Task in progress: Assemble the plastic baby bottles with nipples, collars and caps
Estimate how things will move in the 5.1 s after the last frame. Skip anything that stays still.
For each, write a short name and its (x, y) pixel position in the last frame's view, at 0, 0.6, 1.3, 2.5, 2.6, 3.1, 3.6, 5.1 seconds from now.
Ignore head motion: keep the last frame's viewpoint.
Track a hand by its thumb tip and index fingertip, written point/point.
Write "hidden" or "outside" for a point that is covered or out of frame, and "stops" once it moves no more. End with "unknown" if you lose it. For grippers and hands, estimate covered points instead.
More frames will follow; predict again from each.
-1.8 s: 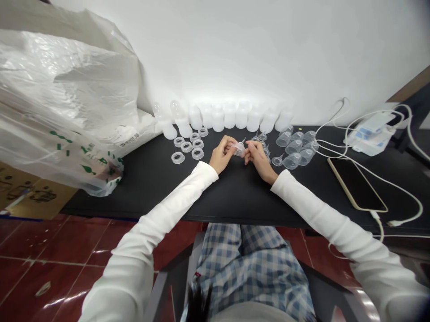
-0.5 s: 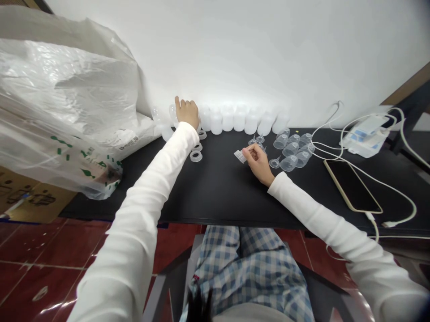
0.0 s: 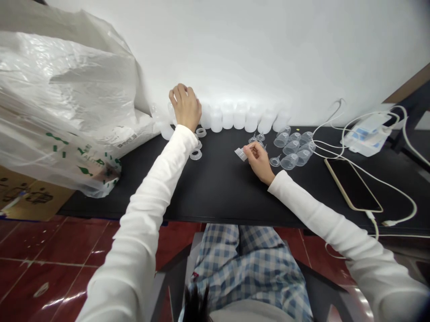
frosted plastic baby bottle: (190, 109) (235, 142) (240, 144) (231, 143) (231, 143) (230, 144) stops
collar ring with fitted nipple: (241, 153) (255, 144) (256, 138) (247, 143) (248, 142) (246, 143) (245, 145) (246, 149)
left hand: (204, 97)/(198, 92) (242, 144)/(237, 136) (244, 154)/(241, 133) (220, 127)/(223, 140) stops
right hand: (243, 145)/(247, 152) (261, 140)/(260, 143) (262, 136)/(260, 135) (250, 148)/(249, 142) (250, 148)/(249, 141) (251, 147)/(247, 143) (245, 153)/(247, 146) (243, 158)/(243, 145)

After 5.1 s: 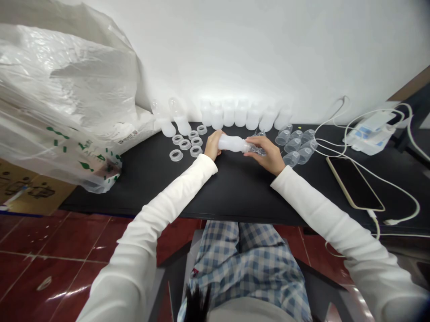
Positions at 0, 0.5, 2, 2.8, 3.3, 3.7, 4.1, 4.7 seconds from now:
right hand: (244, 156)/(244, 143) (244, 154)/(239, 148) (249, 149)/(240, 136) (246, 148)/(245, 143) (248, 146)/(247, 146) (244, 150)/(245, 139) stops

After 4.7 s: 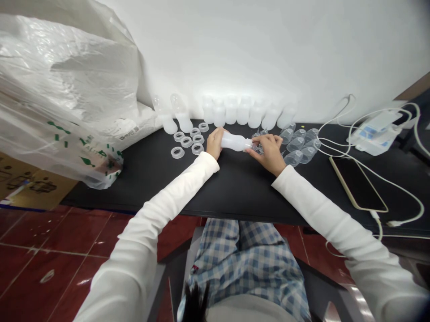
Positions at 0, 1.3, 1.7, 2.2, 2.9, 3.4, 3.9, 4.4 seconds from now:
frosted plastic baby bottle: (234, 142) (240, 151) (227, 134) (225, 134) (229, 136) (230, 138) (229, 140) (227, 140)
collar ring with fitted nipple: (249, 145) (254, 159) (243, 134) (241, 131) (244, 135) (245, 139) (244, 143) (243, 142)
clear dome cap: (286, 136) (286, 136) (286, 136) (286, 136) (284, 135) (256, 140) (253, 144) (251, 143)
left hand: (224, 124)/(228, 137) (233, 131)/(235, 141) (212, 118)/(220, 131) (211, 121)/(218, 131) (216, 122)/(221, 132) (219, 121)/(224, 134) stops
right hand: (245, 147)/(250, 142) (257, 138)/(254, 149) (260, 137)/(257, 137) (254, 143)/(258, 136) (275, 132)/(280, 127) (250, 146)/(252, 133) (247, 150)/(242, 147) (239, 153)/(241, 138)

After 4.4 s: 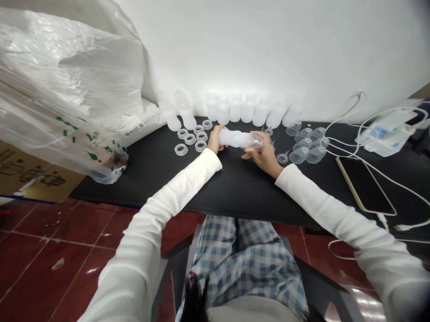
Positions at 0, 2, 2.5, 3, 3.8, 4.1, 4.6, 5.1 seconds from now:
frosted plastic baby bottle: (230, 138) (242, 144) (246, 144) (244, 134) (201, 108) (204, 109) (200, 112) hidden
collar ring with fitted nipple: (247, 140) (259, 146) (264, 141) (255, 127) (194, 95) (199, 93) hidden hidden
clear dome cap: (256, 141) (265, 147) (271, 140) (261, 125) (192, 91) (198, 89) hidden hidden
left hand: (221, 117)/(227, 132) (236, 129)/(234, 133) (248, 143)/(244, 139) (245, 145)/(237, 136) (209, 110)/(196, 98) (214, 100)/(196, 82) (210, 103)/(196, 84) (211, 103)/(209, 80)
right hand: (243, 152)/(245, 136) (259, 131)/(260, 144) (276, 130)/(269, 136) (257, 120)/(252, 123) (232, 113)/(229, 102) (241, 119)/(239, 110) (244, 117)/(241, 113) (248, 114)/(244, 113)

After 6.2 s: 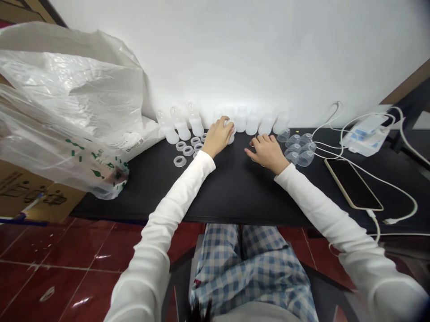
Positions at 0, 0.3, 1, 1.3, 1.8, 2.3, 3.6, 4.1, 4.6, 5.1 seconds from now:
translucent collar ring: (204, 138) (204, 138) (205, 137) (205, 137) (225, 147) (241, 152) stops
clear silicone nipple: (252, 157) (252, 156) (243, 157) (239, 158) (239, 154) stops
left hand: (234, 129)/(234, 127) (233, 133)/(233, 120) (212, 141)/(212, 129) (210, 141)/(211, 136) (220, 133)/(222, 144) (242, 147)/(239, 148) (243, 151)/(238, 148) (242, 153)/(237, 159) stops
right hand: (246, 149)/(250, 146) (250, 157)/(247, 151) (239, 159)/(238, 157) (237, 161)/(238, 159) (242, 152)/(237, 151) (243, 149)/(249, 151) (240, 150)/(244, 152) (240, 151)/(244, 153) (239, 151)/(244, 154) (241, 151)/(242, 152)

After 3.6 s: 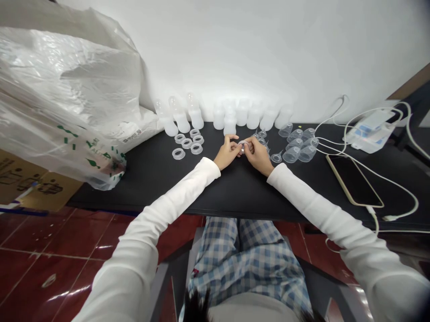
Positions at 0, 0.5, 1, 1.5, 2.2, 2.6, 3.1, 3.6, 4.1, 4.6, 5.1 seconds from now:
left hand: (244, 145)/(239, 142) (243, 146)/(237, 153) (243, 146)/(235, 153) (242, 148)/(238, 152) (241, 147)/(234, 151) (241, 146)/(237, 151) stops

